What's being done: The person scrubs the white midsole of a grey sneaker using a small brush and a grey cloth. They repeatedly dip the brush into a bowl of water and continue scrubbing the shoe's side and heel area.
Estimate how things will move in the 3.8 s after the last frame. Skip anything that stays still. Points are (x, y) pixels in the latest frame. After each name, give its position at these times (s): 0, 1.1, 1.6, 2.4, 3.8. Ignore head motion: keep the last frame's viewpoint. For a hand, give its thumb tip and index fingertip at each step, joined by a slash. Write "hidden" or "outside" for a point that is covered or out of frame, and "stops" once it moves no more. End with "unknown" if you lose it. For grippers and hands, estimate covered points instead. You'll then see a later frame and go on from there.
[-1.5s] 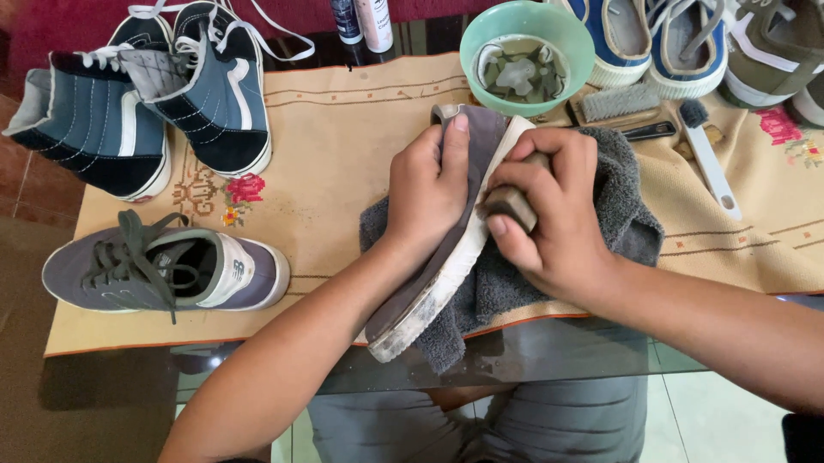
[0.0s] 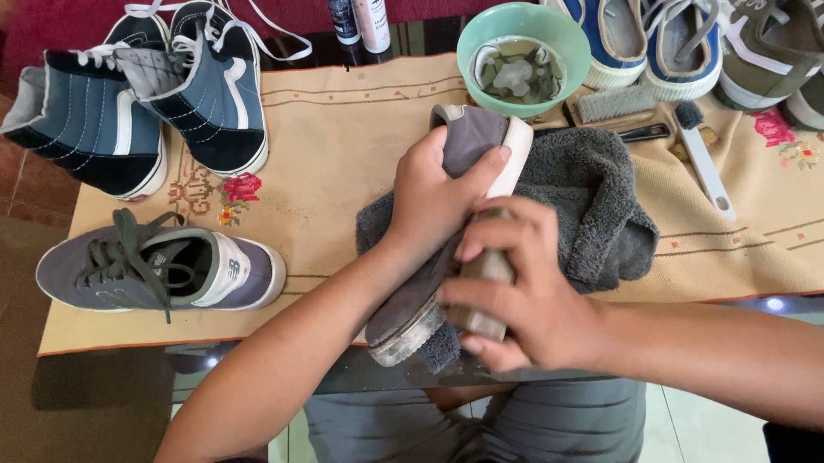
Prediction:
wooden block scrub brush: (484, 286) (500, 239) (489, 289) (498, 272) (506, 235)
right hand: (468, 338)/(443, 290) (482, 279)/(466, 241) (476, 347)/(454, 302) (480, 335)/(464, 298) (492, 276)/(474, 238)

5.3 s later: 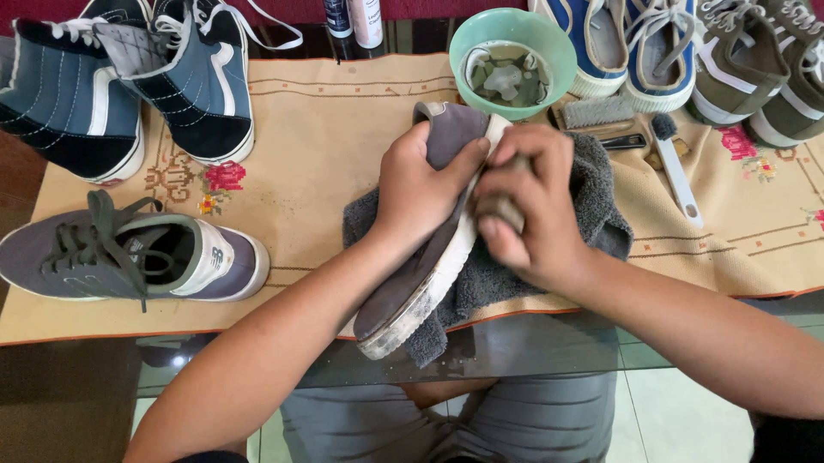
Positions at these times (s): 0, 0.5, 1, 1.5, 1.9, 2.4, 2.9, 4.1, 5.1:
wooden block scrub brush: (503, 197) (502, 217) (478, 282) (473, 295) (457, 309) (456, 307) (466, 293) (488, 231) (576, 120)
left hand: (483, 142)/(464, 146) (482, 140)/(463, 148) (479, 140)/(463, 148) (483, 140)/(459, 157) (481, 139)/(461, 150) (482, 141)/(461, 151) (478, 134)/(461, 150) (476, 137)/(462, 144) (475, 135)/(467, 127)
right hand: (489, 222)/(479, 192) (483, 250)/(473, 210) (451, 337)/(435, 295) (453, 363)/(436, 319) (441, 385)/(429, 345) (441, 370)/(425, 335) (451, 367)/(430, 324) (467, 264)/(461, 222) (591, 102)/(584, 79)

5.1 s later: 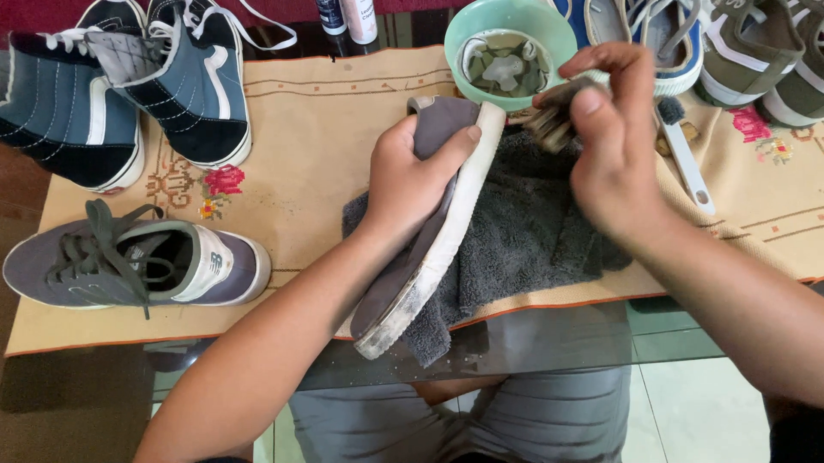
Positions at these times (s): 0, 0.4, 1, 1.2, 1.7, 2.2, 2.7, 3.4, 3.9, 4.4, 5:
wooden block scrub brush: (564, 112) (640, 124) (659, 183) (671, 169) stops
long black-handled brush: (610, 130) (610, 130) (610, 130) (610, 130) (631, 123) (629, 78) (591, 121) (522, 117) (548, 124) (523, 167) (520, 177)
left hand: (472, 130)/(464, 123) (469, 129)/(464, 127) (463, 126)/(454, 144) (469, 128)/(458, 142) (469, 128)/(464, 133) (469, 128)/(464, 130) (477, 137)/(467, 136) (497, 143)/(487, 136) (492, 142)/(481, 138) (492, 142)/(479, 144) (495, 144)/(477, 151)
right hand: (589, 92)/(581, 68) (603, 91)/(622, 124) (608, 168)/(629, 171) (655, 113)/(643, 119) (640, 141)/(638, 138) (755, 15)/(720, 28) (574, 114)/(568, 169) (540, 76)/(525, 101) (561, 80)/(548, 112) (532, 125)/(516, 149) (530, 134)/(525, 169)

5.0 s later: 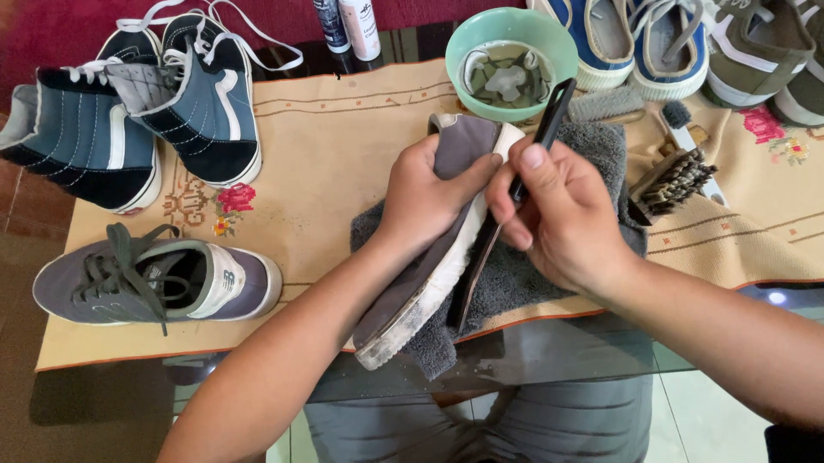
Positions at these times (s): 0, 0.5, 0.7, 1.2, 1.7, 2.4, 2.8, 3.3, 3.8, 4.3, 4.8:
long black-handled brush: (507, 203) (525, 180) (536, 164) (530, 169) (530, 177) (537, 171) (544, 164) (551, 158) (504, 165) (490, 155) (499, 157)
left hand: (495, 157)/(479, 164) (493, 155)/(479, 157) (492, 155)/(474, 162) (494, 154)/(482, 153) (491, 155)/(479, 146) (491, 154)/(481, 146) (491, 153)/(480, 144) (493, 155)/(483, 147) (492, 168)/(466, 174) (480, 174)/(465, 175) (486, 170)/(465, 176)
right hand: (527, 150)/(524, 183) (555, 121)/(540, 150) (567, 105)/(553, 135) (560, 112)/(545, 142) (556, 123)/(541, 163) (568, 118)/(553, 148) (579, 110)/(561, 143) (588, 104)/(564, 131) (514, 122)/(502, 156) (494, 117)/(483, 150) (506, 124)/(495, 145)

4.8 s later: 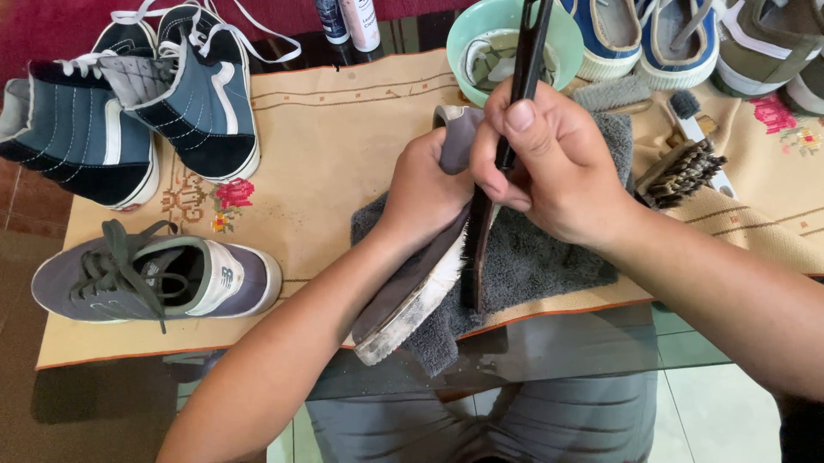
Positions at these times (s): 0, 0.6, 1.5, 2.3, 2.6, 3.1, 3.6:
grey sneaker with white sole: (440, 242) (445, 246) (460, 244) stops
long black-handled brush: (503, 148) (522, 171) (527, 141) (522, 146) (524, 147) (519, 151) (507, 172)
left hand: (489, 162)/(468, 169) (507, 145)/(541, 135) (431, 300)/(470, 207) (430, 299)/(472, 213) stops
right hand: (510, 112)/(499, 135) (541, 149)/(524, 169) (552, 80)/(536, 116) (543, 94)/(525, 126) (547, 93)/(529, 121) (537, 103)/(524, 130) (517, 143)/(512, 165)

